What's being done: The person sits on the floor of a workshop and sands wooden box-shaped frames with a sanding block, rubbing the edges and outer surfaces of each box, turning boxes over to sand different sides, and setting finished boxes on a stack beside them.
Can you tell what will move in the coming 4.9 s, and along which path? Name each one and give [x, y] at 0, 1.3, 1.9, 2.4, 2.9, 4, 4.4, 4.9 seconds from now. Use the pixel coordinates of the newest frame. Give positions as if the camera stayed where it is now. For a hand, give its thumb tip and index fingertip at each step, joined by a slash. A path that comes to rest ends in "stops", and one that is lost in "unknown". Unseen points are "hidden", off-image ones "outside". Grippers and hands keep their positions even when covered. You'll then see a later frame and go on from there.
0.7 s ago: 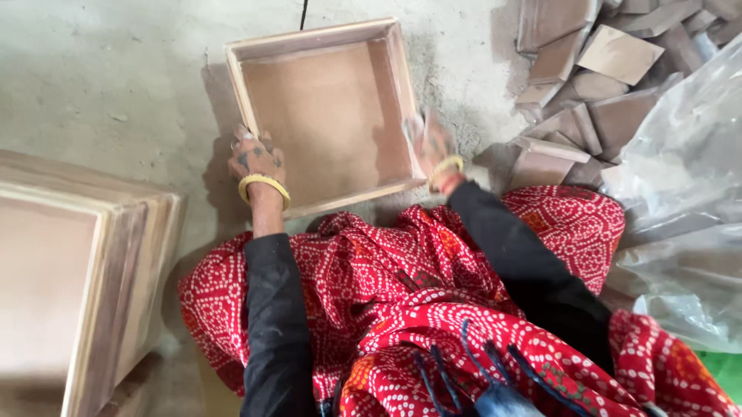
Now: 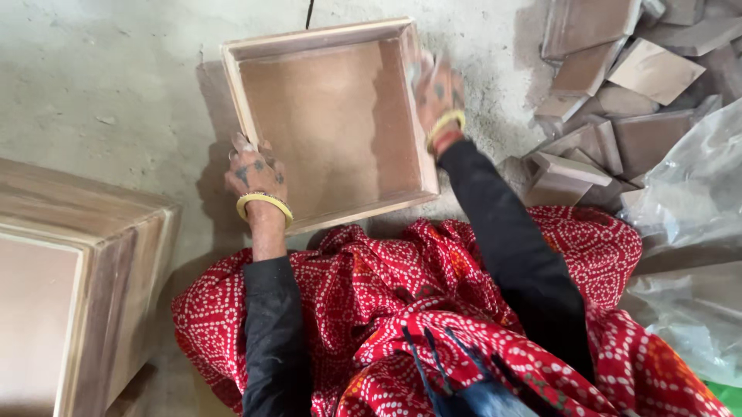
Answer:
square wooden box: [330, 124] [333, 122] [331, 118] [325, 105] [313, 99] [325, 122] [324, 126] [323, 116]
grey sanding block: [416, 72] [414, 50] [412, 48] [448, 187] [421, 177] [404, 64] [401, 33] [419, 114]
left hand: [275, 159]/[245, 134] [272, 160]/[250, 146] [268, 131]/[241, 124] [258, 113]/[198, 92] [323, 173]/[329, 185] [261, 143]/[242, 142] [260, 148]/[239, 147] [260, 135]/[238, 132]
right hand: [425, 57]/[441, 41] [417, 29]/[430, 17] [405, 55]/[417, 12] [462, 156]/[460, 157] [435, 145]/[428, 148] [410, 53]/[418, 49] [407, 17]/[423, 1] [418, 95]/[422, 87]

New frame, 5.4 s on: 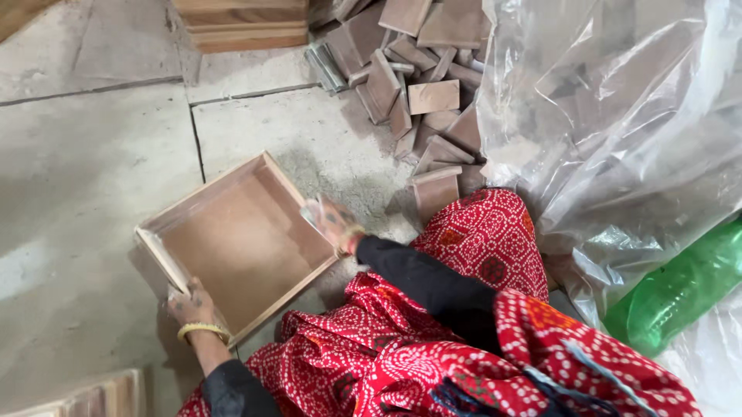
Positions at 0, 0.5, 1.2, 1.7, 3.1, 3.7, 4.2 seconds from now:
square wooden box: [238, 247] [249, 252] [221, 220] [221, 225] [254, 242] [248, 236] [262, 247]
grey sanding block: [312, 215] [267, 163] [378, 237] [320, 255] [267, 141] [358, 249] [268, 147]
left hand: [188, 261]/[175, 278] [183, 258]/[182, 274] [248, 269]/[244, 280] [164, 272]/[122, 283] [208, 284]/[188, 290] [204, 271]/[184, 276] [221, 289]/[194, 290]
right hand: [307, 204]/[309, 191] [259, 158]/[263, 137] [367, 207]/[367, 210] [306, 226]/[315, 227] [257, 131]/[264, 117] [346, 227]/[351, 215] [257, 134]/[268, 134]

